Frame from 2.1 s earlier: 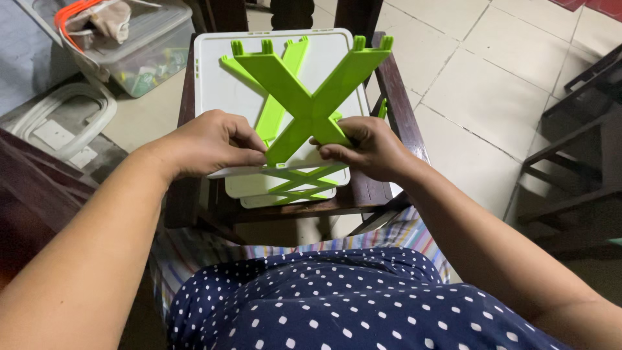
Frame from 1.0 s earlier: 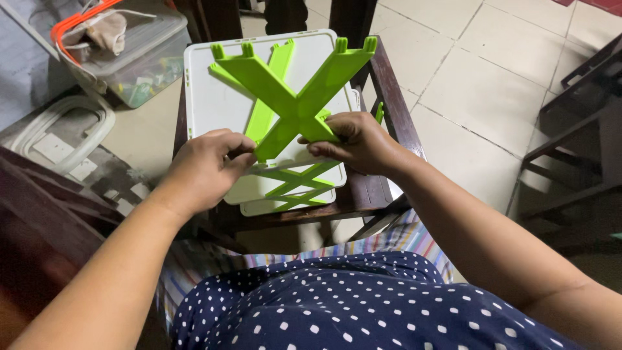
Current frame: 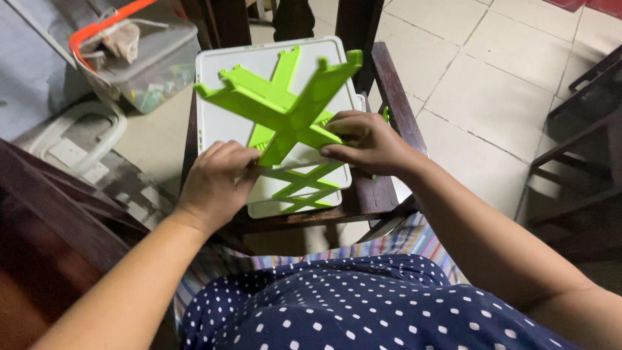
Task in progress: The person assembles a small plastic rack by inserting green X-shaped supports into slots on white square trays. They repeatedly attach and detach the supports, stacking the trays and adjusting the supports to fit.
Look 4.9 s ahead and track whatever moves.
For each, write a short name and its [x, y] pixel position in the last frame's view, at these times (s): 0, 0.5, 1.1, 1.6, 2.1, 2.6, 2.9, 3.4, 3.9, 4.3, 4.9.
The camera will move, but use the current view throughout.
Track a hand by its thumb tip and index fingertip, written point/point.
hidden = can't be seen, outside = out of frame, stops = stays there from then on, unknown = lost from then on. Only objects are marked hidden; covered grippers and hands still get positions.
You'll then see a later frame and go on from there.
white tiered tray rack with green braces: [277, 121] [275, 130] [275, 133] [272, 126] [265, 128] [275, 120] [275, 116] [282, 119] [278, 123] stops
green X-shaped support: [291, 124] [295, 124] [296, 121] [302, 134] [298, 135] [297, 137] [295, 143] [301, 152] [298, 145] [297, 139] [298, 145]
left hand: [257, 170]/[259, 158] [257, 174]/[254, 161] [259, 175]/[255, 162] [254, 175]/[255, 164] [321, 155]/[302, 116] [324, 142]/[318, 131] [323, 145]/[321, 142] [325, 154]/[318, 152] [325, 159]/[323, 153] [323, 149]/[325, 145] [322, 155]/[325, 149]
right hand: [325, 152]/[320, 139] [341, 158]/[338, 147] [343, 154]/[339, 144] [340, 159]/[340, 150] [336, 164]/[332, 155] [372, 157]/[350, 157] [358, 163]/[344, 172] [356, 164]/[345, 170] [356, 184]/[348, 177] stops

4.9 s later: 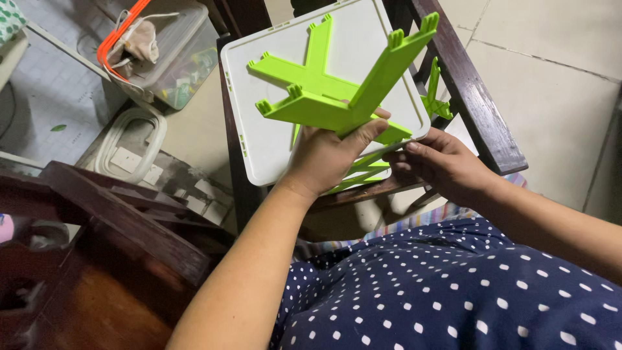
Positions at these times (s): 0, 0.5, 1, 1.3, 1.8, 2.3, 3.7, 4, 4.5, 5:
green X-shaped support: [354, 119] [367, 127] [365, 128] [359, 104] [357, 107] [364, 117] [360, 122] [344, 102] [337, 108] [267, 112]
left hand: [385, 126]/[385, 118] [391, 137]/[394, 119] [390, 139]/[392, 120] [389, 117]/[390, 108] [391, 117]/[390, 109] [391, 128]/[394, 114] [391, 135]/[387, 127] [365, 125]/[358, 120] [367, 120]/[363, 109] [291, 112]/[296, 111]
right hand: [415, 146]/[403, 141] [429, 127]/[401, 130] [412, 126]/[387, 121] [421, 122]/[398, 126] [427, 119]/[397, 125] [407, 133]/[402, 119] [412, 150]/[414, 116] [412, 115]/[395, 118] [415, 120]/[398, 121] [416, 117]/[399, 124]

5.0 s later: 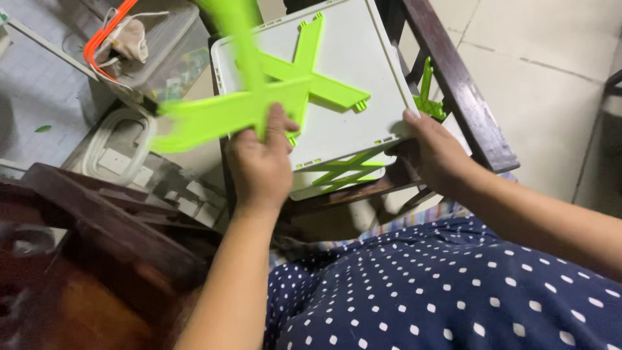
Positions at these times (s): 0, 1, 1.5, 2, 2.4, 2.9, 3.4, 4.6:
white tiered tray rack with green braces: [316, 89] [306, 91] [311, 91] [310, 92] [311, 92] [341, 93] [360, 89] [339, 102]
green X-shaped support: [260, 103] [356, 129] [303, 48] [303, 50] [98, 52] [136, 191] [169, 208] [188, 203]
green X-shaped support: [301, 79] [301, 79] [315, 84] [314, 92] [157, 79] [174, 193] [201, 216] [223, 211]
left hand: [284, 103]/[290, 102] [325, 151]/[356, 108] [290, 74]/[295, 26] [310, 75]/[294, 31] [131, 45]/[143, 58] [151, 175]/[167, 164] [186, 197]/[205, 186] [205, 195]/[220, 180]
right hand: [409, 113]/[393, 120] [381, 150]/[372, 147] [374, 150]/[367, 143] [351, 169]/[340, 159] [350, 117]/[339, 116] [395, 5]/[380, 22] [388, 25]/[387, 41] [385, 92]/[379, 75]

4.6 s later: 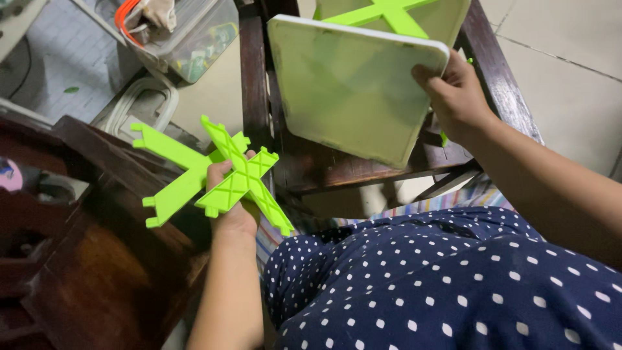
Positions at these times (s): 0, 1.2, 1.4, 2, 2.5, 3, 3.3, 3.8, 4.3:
white tiered tray rack with green braces: [364, 78] [361, 84] [356, 84] [349, 88] [339, 86] stops
green X-shaped support: [206, 169] [189, 56] [201, 20] outside [314, 23] [271, 56] [277, 71] [282, 89] [279, 94]
green X-shaped support: [245, 175] [247, 85] [267, 53] [351, 25] [384, 31] [423, 5] outside [361, 16] outside
left hand: [224, 162]/[239, 150] [228, 51]/[244, 40] [249, 22]/outside outside [341, 8]/outside [283, 49]/[302, 47] [291, 63]/[302, 64] [299, 71]/[300, 92] [277, 76]/[298, 88]
right hand: [415, 69]/[410, 51] [453, 8]/outside [441, 15]/[428, 9] [408, 26]/outside [389, 37]/outside outside [411, 7]/[403, 14] [386, 66]/[402, 50] [386, 34]/outside

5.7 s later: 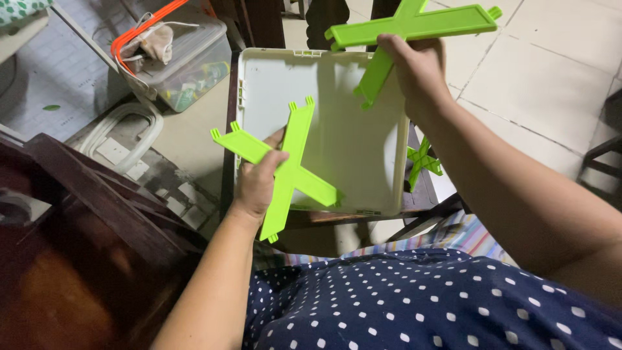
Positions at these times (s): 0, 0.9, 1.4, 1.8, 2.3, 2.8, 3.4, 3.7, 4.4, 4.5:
white tiered tray rack with green braces: [323, 132] [323, 132] [304, 145] [320, 134] [324, 145] [324, 146] [322, 146] [320, 146] [318, 142] [317, 139]
green X-shaped support: [286, 169] [325, 149] [287, 137] [269, 133] [281, 135] [286, 127] [282, 116] [279, 108] [249, 130] [235, 143]
green X-shaped support: [402, 27] [371, 55] [354, 60] [305, 50] [328, 55] [334, 51] [338, 52] [345, 50] [348, 43] [346, 41]
left hand: [283, 151]/[295, 133] [340, 107]/[340, 35] [337, 78]/[332, 70] [303, 62]/[303, 57] [326, 69]/[323, 63] [331, 63]/[327, 55] [336, 60]/[328, 55] [338, 58]/[334, 50] [273, 66]/[250, 43] [264, 78]/[240, 69]
right hand: [383, 39]/[380, 44] [362, 69]/[362, 64] [362, 112]/[360, 75] [376, 83]/[386, 60] [375, 90]/[380, 73] [372, 90]/[382, 72] [375, 88]/[381, 74] [379, 83]/[380, 72] [379, 74]/[386, 67] [378, 72]/[384, 65]

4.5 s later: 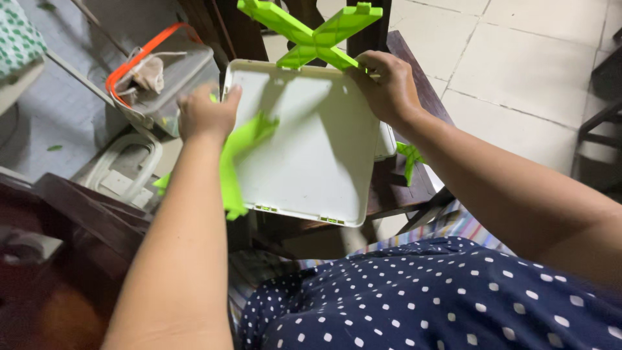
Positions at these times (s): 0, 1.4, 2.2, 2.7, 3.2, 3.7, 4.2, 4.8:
white tiered tray rack with green braces: [299, 142] [329, 155] [329, 155] [333, 152] [336, 148] [329, 164] [329, 165] [328, 157]
green X-shaped support: [222, 156] [241, 173] [239, 175] [244, 150] [249, 151] [251, 147] [236, 148] [226, 178]
green X-shaped support: [315, 44] [326, 34] [325, 39] [324, 52] [326, 44] [323, 53] [328, 54] [325, 41]
left hand: [241, 89]/[218, 83] [271, 119]/[264, 100] [270, 123]/[265, 107] [276, 99]/[279, 85] [278, 101]/[281, 78] [287, 91]/[288, 90] [282, 95]/[285, 86] [238, 107]/[232, 101]
right hand: [349, 70]/[355, 62] [321, 52]/[322, 44] [321, 57]/[321, 43] [323, 62]/[333, 53] [325, 51]/[335, 39] [317, 72]/[319, 59] [321, 69]/[320, 61] [308, 60]/[306, 50]

